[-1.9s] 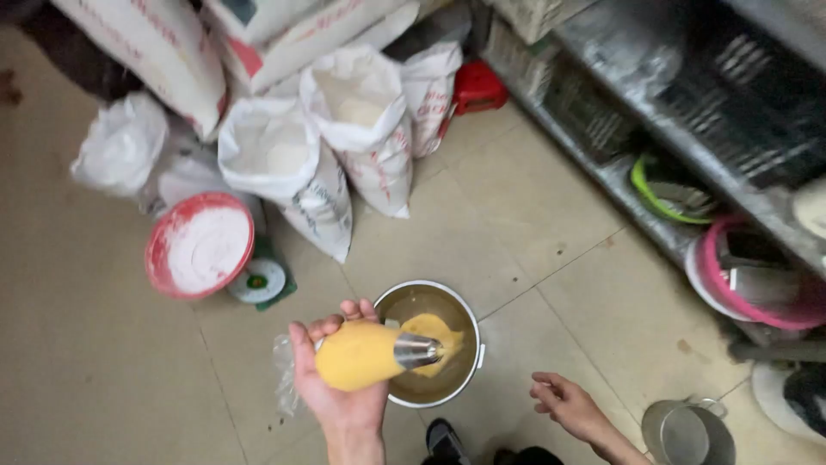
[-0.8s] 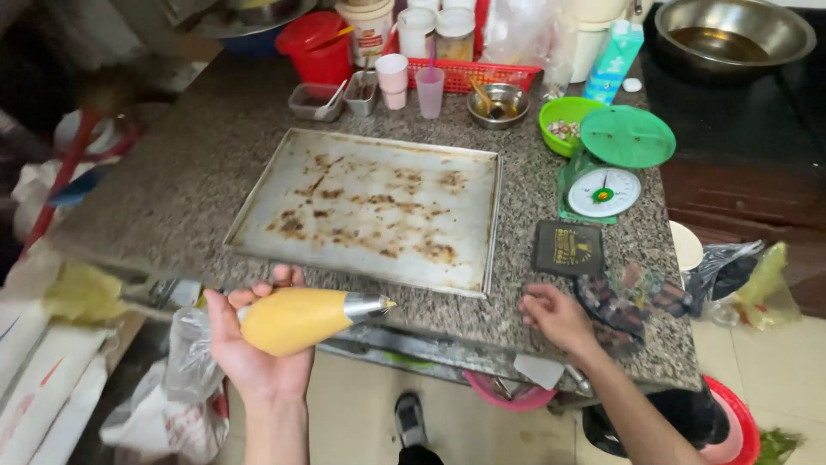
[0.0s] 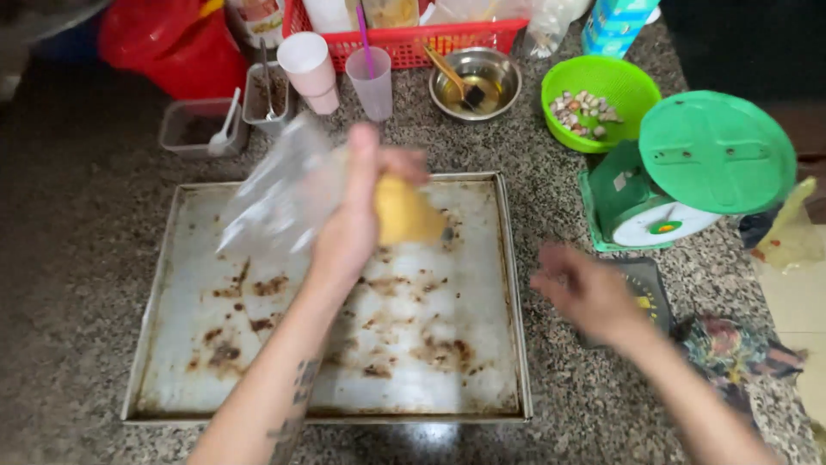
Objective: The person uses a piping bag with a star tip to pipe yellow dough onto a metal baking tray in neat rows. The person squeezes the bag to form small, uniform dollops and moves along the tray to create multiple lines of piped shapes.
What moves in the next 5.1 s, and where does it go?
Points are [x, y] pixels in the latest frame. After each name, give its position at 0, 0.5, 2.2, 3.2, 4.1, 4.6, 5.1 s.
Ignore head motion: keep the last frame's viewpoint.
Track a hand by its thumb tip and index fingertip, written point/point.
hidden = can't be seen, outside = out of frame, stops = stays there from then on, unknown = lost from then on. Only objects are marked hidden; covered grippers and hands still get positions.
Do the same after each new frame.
piping bag of yellow dough with star tip: [377, 207] [479, 130] [496, 140] [502, 139] [482, 172] [496, 175] [502, 171]
left hand: [358, 137]/[423, 182] [502, 111]/[507, 133] [517, 124]/[503, 131] [470, 144]/[471, 156] unknown
right hand: [534, 280]/[542, 249] [485, 185]/[479, 163] [486, 191]/[482, 174] [488, 190]/[484, 172] [487, 224]/[483, 200] [492, 225]/[488, 209] [492, 224]/[489, 208]

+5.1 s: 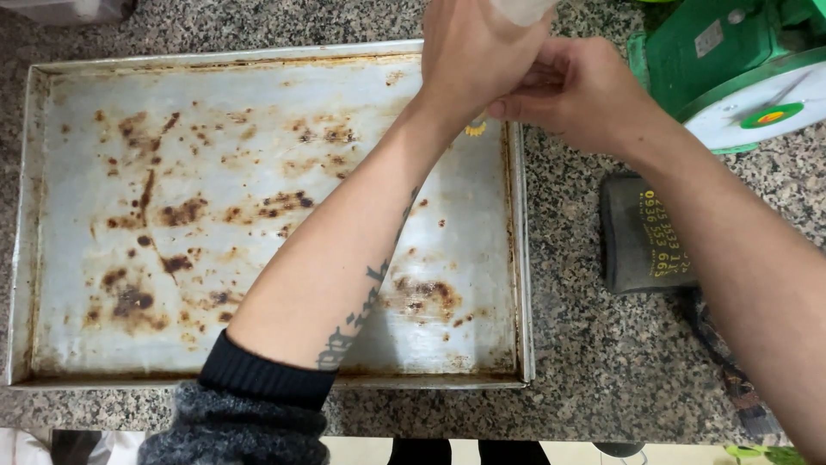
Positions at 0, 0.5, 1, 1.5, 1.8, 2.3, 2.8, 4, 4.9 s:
piping bag of yellow dough with star tip: [511, 23] [516, 18] [519, 20] [532, 45] [476, 63] [500, 82] [515, 73] [507, 65] [494, 147]
right hand: [491, 112]/[489, 86] [491, 111]/[486, 83] [493, 112]/[488, 85] [499, 110]/[490, 49] [490, 156]/[490, 128] [493, 161]/[489, 132] [494, 159]/[490, 132] [503, 155]/[501, 117] [500, 214]/[490, 179]

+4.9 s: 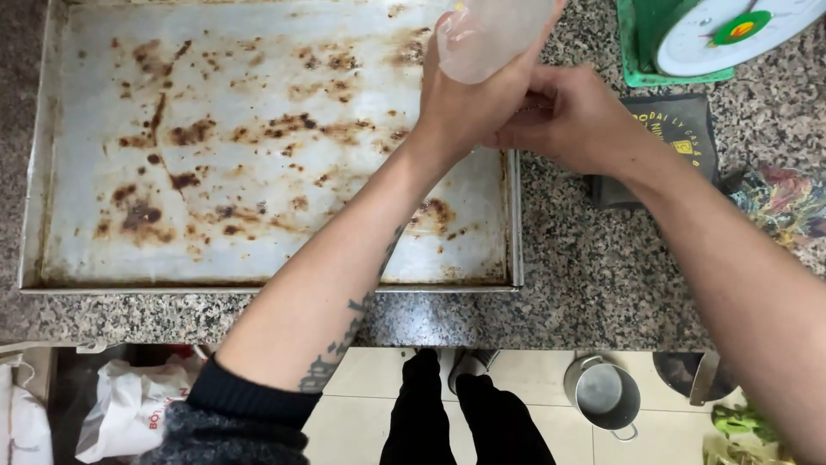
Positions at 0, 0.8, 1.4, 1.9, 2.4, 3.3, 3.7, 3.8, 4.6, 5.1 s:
piping bag of yellow dough with star tip: [485, 62] [501, 51] [507, 51] [480, 63] [469, 108] [503, 105] [506, 99] [508, 99] [449, 134] [480, 169]
left hand: [557, 20]/[534, 52] [552, 19]/[551, 10] [559, 19]/[557, 27] [579, 2]/[576, 41] [561, 60]/[552, 73] [566, 85]/[562, 102] [569, 77]/[555, 57] [570, 79]/[551, 54] [538, 90]/[545, 138] [565, 155]/[532, 195]
right hand: [491, 140]/[483, 108] [492, 135]/[494, 114] [495, 136]/[496, 116] [509, 121]/[506, 90] [491, 187]/[474, 149] [489, 180]/[504, 170] [494, 178]/[506, 162] [495, 178]/[505, 164] [500, 189]/[494, 147] [495, 239]/[488, 206]

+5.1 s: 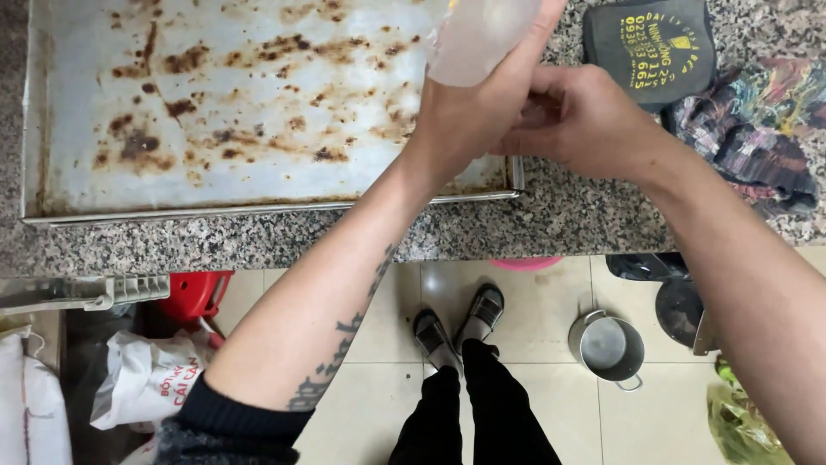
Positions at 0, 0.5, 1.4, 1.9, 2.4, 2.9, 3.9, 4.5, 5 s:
piping bag of yellow dough with star tip: [475, 62] [498, 70] [507, 63] [511, 58] outside outside outside outside outside
left hand: [559, 7]/[527, 69] [570, 33]/[555, 35] [569, 24]/[557, 18] [573, 17]/[556, 20] outside outside unknown
right hand: [493, 150]/[485, 119] [494, 148]/[505, 135] [493, 146]/[512, 137] [496, 141]/[510, 129] unknown

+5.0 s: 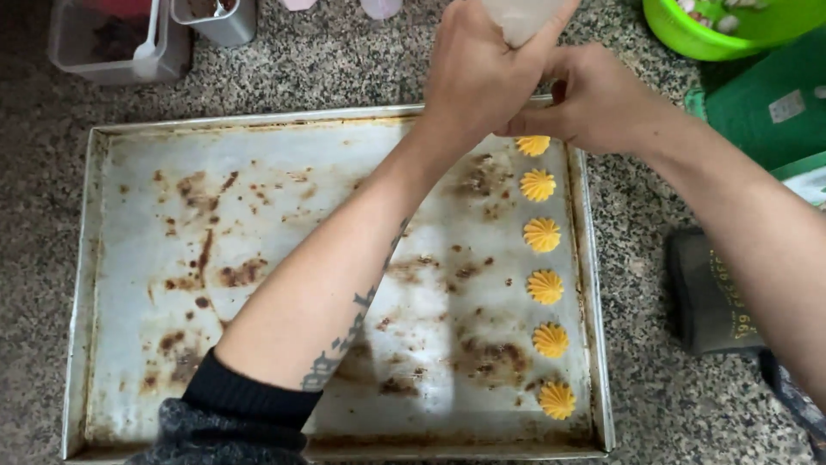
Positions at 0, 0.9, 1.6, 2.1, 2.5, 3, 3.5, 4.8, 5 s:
piping bag of yellow dough with star tip: [516, 36] [529, 46] [530, 42] [531, 41] [494, 41] [446, 43] [457, 48] [398, 101] [389, 109]
left hand: [580, 1]/[509, 61] [571, 24]/[530, 58] [564, 21]/[508, 53] [571, 16]/[513, 54] unknown
right hand: [497, 124]/[498, 116] [502, 127]/[504, 123] [504, 131]/[499, 112] [504, 131]/[500, 116] [490, 101]/[501, 78] [451, 137]/[455, 124] [450, 137]/[452, 119] [438, 113]/[427, 94] [396, 120]/[401, 107]

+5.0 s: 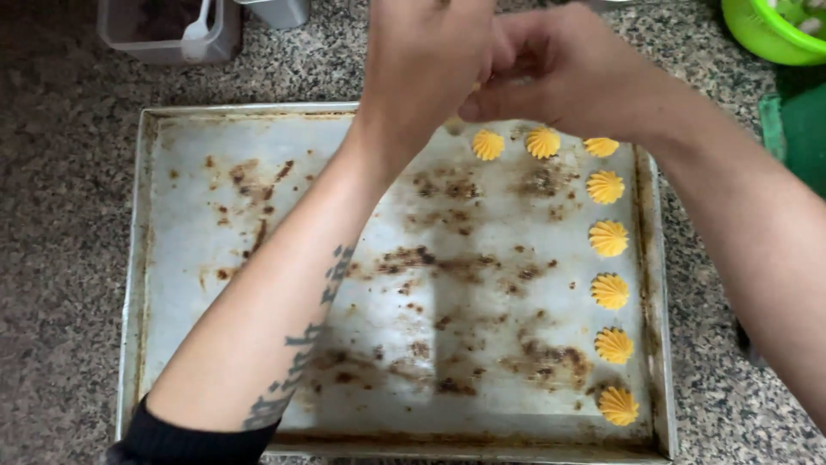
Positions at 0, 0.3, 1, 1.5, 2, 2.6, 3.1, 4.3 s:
piping bag of yellow dough with star tip: [465, 103] [461, 42] [484, 38] [487, 36] [447, 21] [400, 35] [413, 38] [392, 86]
left hand: outside/[483, 43] [512, 10]/[456, 66] [521, 13]/[465, 57] [521, 15]/[467, 61] [487, 13]/[464, 46] [430, 5]/[389, 75] [444, 11]/[403, 79] outside
right hand: [467, 114]/[473, 101] [460, 136]/[459, 117] [461, 130]/[463, 114] [461, 129]/[461, 112] [451, 109]/[452, 91] [410, 131]/[411, 113] [409, 132]/[413, 115] [411, 96]/[384, 45]

